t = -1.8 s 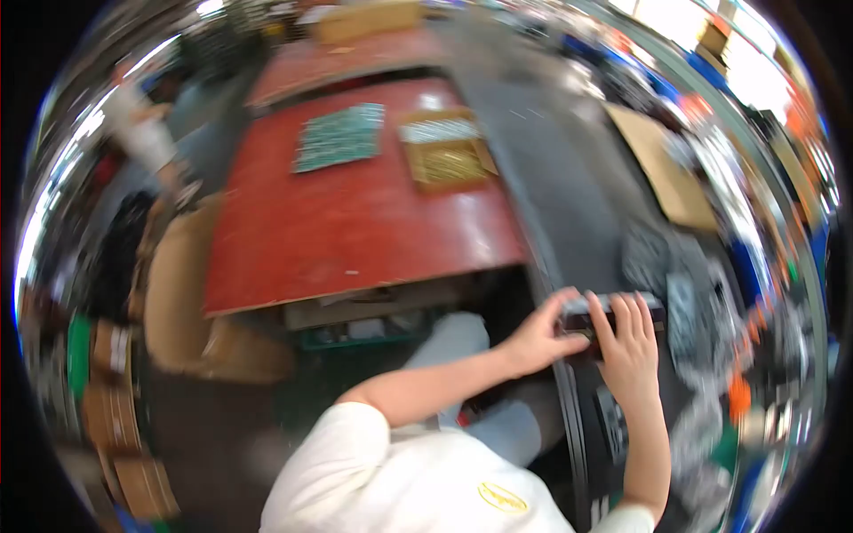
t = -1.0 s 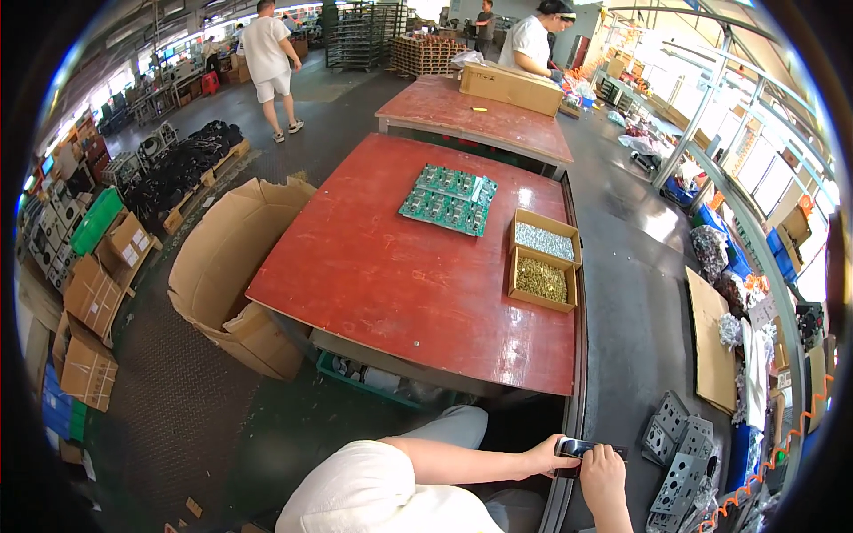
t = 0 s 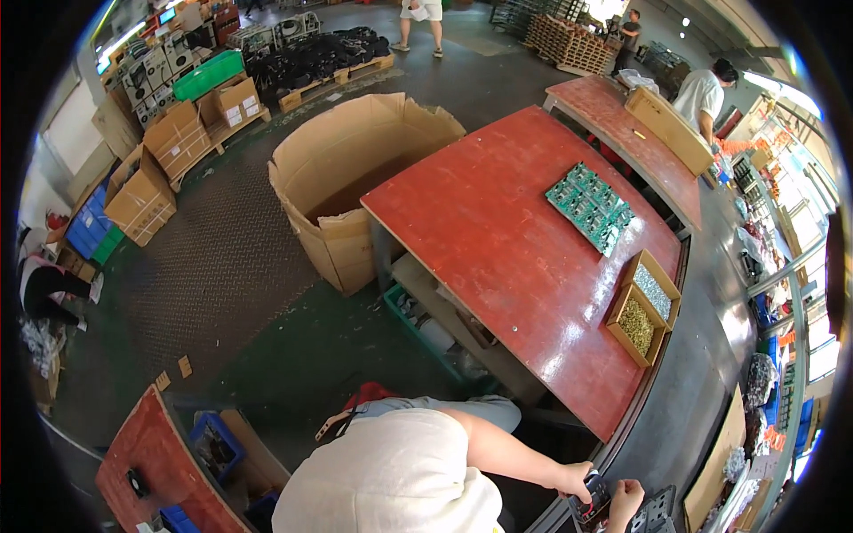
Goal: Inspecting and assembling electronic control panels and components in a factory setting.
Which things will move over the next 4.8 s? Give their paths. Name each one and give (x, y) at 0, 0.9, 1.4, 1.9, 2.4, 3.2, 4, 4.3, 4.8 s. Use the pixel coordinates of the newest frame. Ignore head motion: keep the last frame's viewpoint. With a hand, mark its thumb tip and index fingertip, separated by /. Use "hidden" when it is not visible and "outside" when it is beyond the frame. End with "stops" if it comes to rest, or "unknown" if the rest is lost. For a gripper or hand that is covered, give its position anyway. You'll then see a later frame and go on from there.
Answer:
stack of black and red control panel overlays: (590, 504) (550, 351) (519, 307) (465, 248) (347, 145) (465, 221) (486, 279) (456, 274) (433, 272)
yellow rubber band: hidden (562, 355) (528, 309) (469, 244) (349, 139) (461, 219) (495, 273) (602, 284) hidden
left hand: (583, 503)/(591, 478) (526, 360)/(543, 341) (486, 318)/(507, 297) (429, 260)/(446, 240) (334, 145)/(330, 146) (427, 220)/(439, 221) (456, 275)/(466, 274) (419, 264)/(436, 265) (385, 262)/(412, 262)
right hand: (623, 482)/(621, 485) (628, 362)/(627, 361) (534, 267)/(529, 270) (524, 290)/(518, 290) (558, 360)/(554, 356) (504, 310)/(514, 301) (503, 307)/(505, 310) (596, 289)/(587, 297) (447, 282)/(444, 271)

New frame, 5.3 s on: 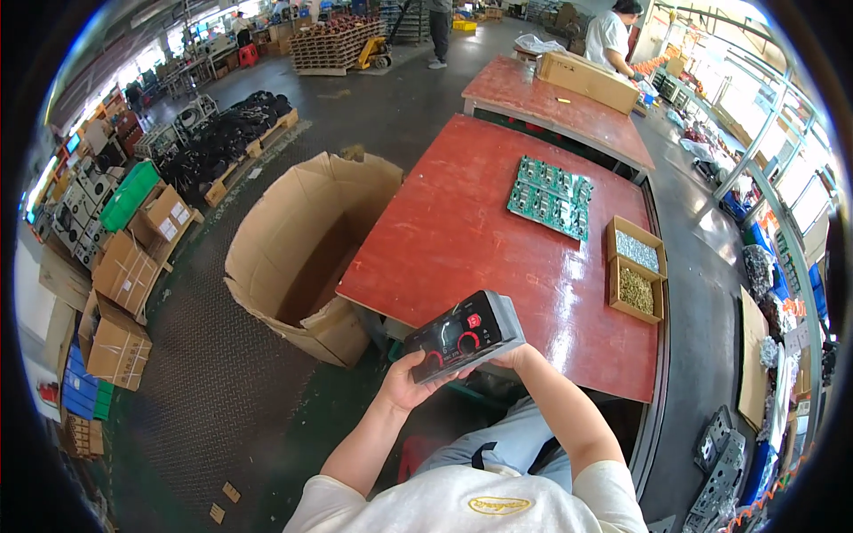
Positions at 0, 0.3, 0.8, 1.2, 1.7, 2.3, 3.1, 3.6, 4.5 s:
stack of black and red control panel overlays: (461, 337) (359, 260) (295, 246) (289, 272) (295, 254) (287, 257) (357, 255) (452, 328) (542, 369)
left hand: (419, 354)/(448, 340) (322, 280)/(334, 270) (283, 247)/(278, 245) (285, 267)/(276, 267) (271, 255)/(276, 254) (274, 244)/(277, 245) (324, 265)/(330, 260) (426, 326)/(426, 313) (317, 326)/(318, 322)
right hand: (461, 356)/(451, 336) (526, 324)/(515, 320) (574, 352)/(567, 344) (568, 355)/(562, 347) (551, 354)/(542, 348) (582, 385)/(575, 376) (507, 344)/(497, 323) (484, 325)/(476, 318) (579, 378)/(568, 370)

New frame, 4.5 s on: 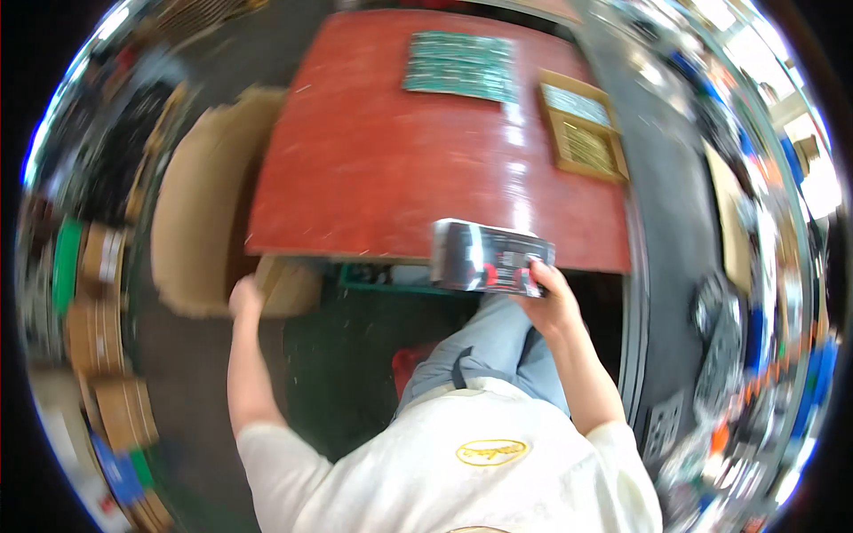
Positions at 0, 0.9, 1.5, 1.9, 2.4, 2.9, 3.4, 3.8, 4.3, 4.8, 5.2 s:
stack of black and red control panel overlays: (492, 259) (606, 464) (605, 509) (619, 520) outside outside outside (561, 519) (586, 506) stops
left hand: (253, 286)/(254, 281) (608, 456)/(614, 436) (620, 497)/(613, 490) (632, 508)/(628, 500) outside outside outside (595, 511)/(585, 502) (613, 497)/(605, 493) (614, 494)/(606, 491) (616, 490)/(608, 487)
right hand: (540, 262)/(525, 253) (610, 488)/(608, 473) (603, 531)/(601, 522) outside/(614, 531) outside outside outside outside outside outside outside

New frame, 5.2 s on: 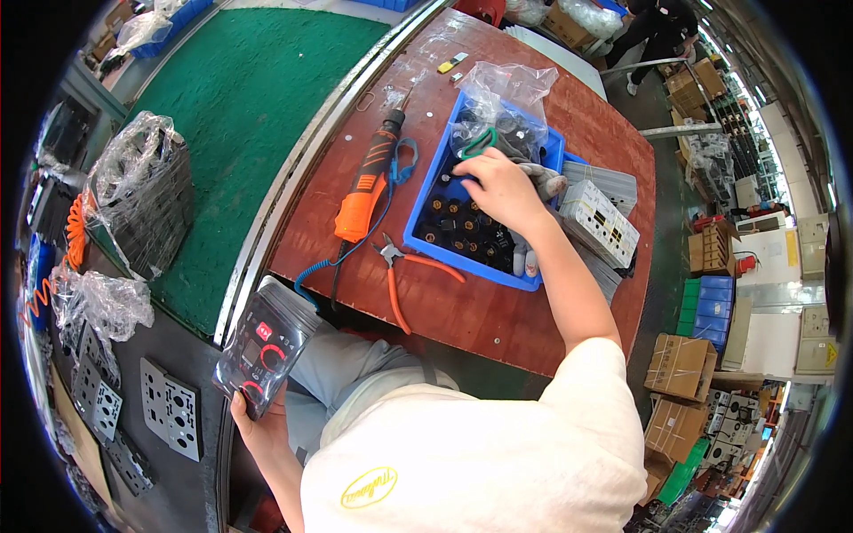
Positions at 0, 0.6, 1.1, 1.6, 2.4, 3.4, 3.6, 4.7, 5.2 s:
stack of black and red control panel overlays: (267, 348) (260, 354) (279, 326) (281, 256) (305, 234) (308, 223) (309, 224) (309, 223) (308, 204)
stack of white control panel overlays: hidden hidden hidden hidden hidden (288, 246) (305, 254) (306, 253) (312, 239)
grey work glove with green cuff: (530, 193) (531, 235) stops
left hand: (233, 394)/(238, 367) (229, 399)/(235, 373) (241, 368)/(253, 343) (251, 286)/(264, 274) (283, 251)/(296, 245) (291, 234)/(301, 239) (277, 246)/(299, 244) (299, 256)/(270, 245) (293, 233)/(307, 223)
right hand: (473, 180)/(466, 172) (484, 211)/(469, 193) (462, 203)/(450, 190) (370, 255)/(343, 232) (356, 228)/(308, 182) (342, 197)/(291, 187) (351, 200)/(292, 185) (349, 206)/(292, 187) (340, 203)/(300, 176)

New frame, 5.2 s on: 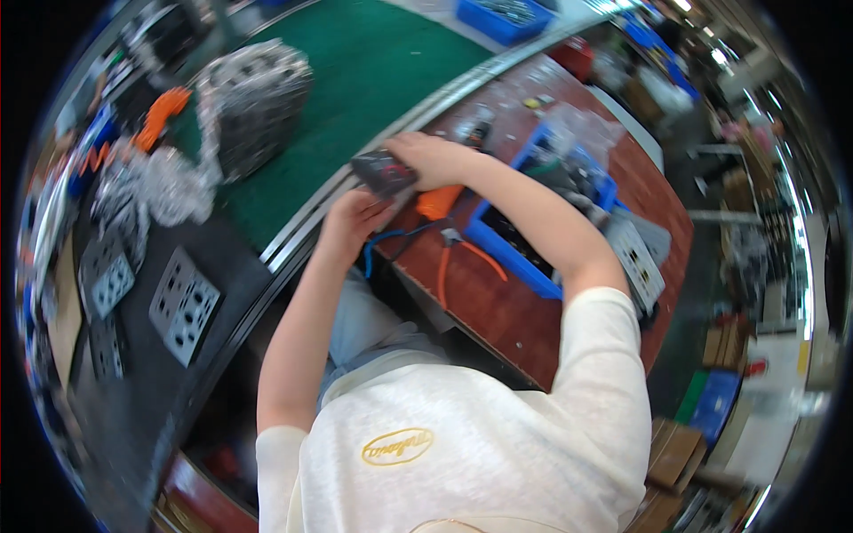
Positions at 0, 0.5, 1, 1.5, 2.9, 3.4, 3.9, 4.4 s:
stack of black and red control panel overlays: (385, 172) (364, 155) (392, 170) (530, 234) (598, 288) (605, 286) stops
stack of white control panel overlays: (376, 203) (389, 188) stops
rubber-banded bundle of black panel overlays: (614, 303) (614, 303) (594, 283) (616, 280) (650, 227) (641, 211) stops
left hand: (366, 191)/(378, 188) (331, 172)/(341, 171) (341, 186)/(357, 182) (502, 226)/(498, 210) (588, 285)/(590, 260) (590, 285)/(604, 247) (397, 189)/(390, 170) (382, 229)/(354, 191)
right hand: (411, 183)/(384, 148) (540, 244)/(556, 192) (613, 316)/(624, 284) (641, 310)/(646, 281) (676, 245)/(670, 236) (674, 236)/(670, 225) (680, 240)/(687, 225) (491, 212)/(484, 195)

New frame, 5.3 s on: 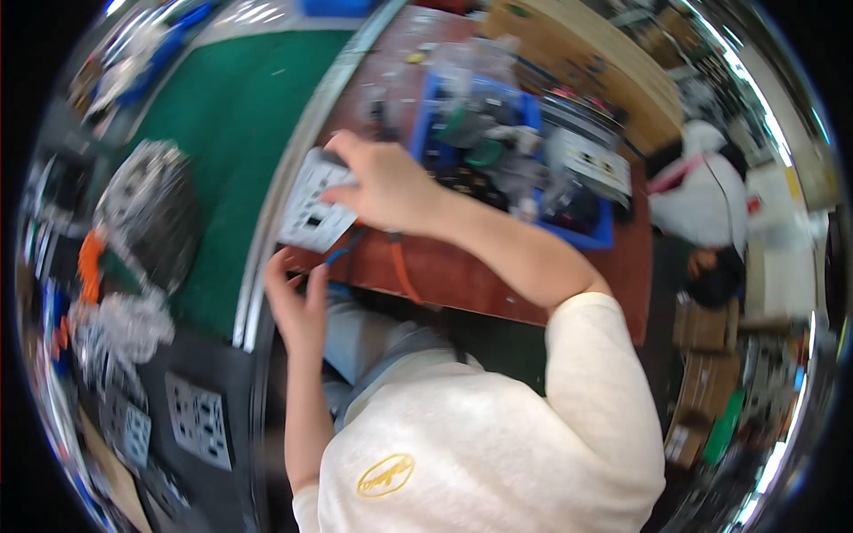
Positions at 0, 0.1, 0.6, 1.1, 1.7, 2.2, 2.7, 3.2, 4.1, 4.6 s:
stack of white control panel overlays: (319, 203) (369, 234) (545, 283) (532, 281) (535, 266) (536, 260) (535, 255) (540, 252) (535, 269) (540, 266)
left hand: (321, 271)/(286, 251) (339, 277)/(304, 243) (502, 285)/(502, 259) (474, 285)/(471, 245) (434, 297)/(434, 274) (388, 285)/(380, 268) (386, 267)/(378, 248) (354, 250)/(352, 235) (497, 264)/(484, 222) (507, 272)/(502, 238)
right hand: (334, 200)/(338, 161) (395, 234)/(405, 192) (558, 293)/(574, 278) (540, 290)/(558, 277) (552, 286)/(571, 276) (552, 279)/(568, 269) (552, 271)/(570, 260) (558, 270)/(576, 260) (553, 276)/(562, 260) (557, 271)/(564, 253)

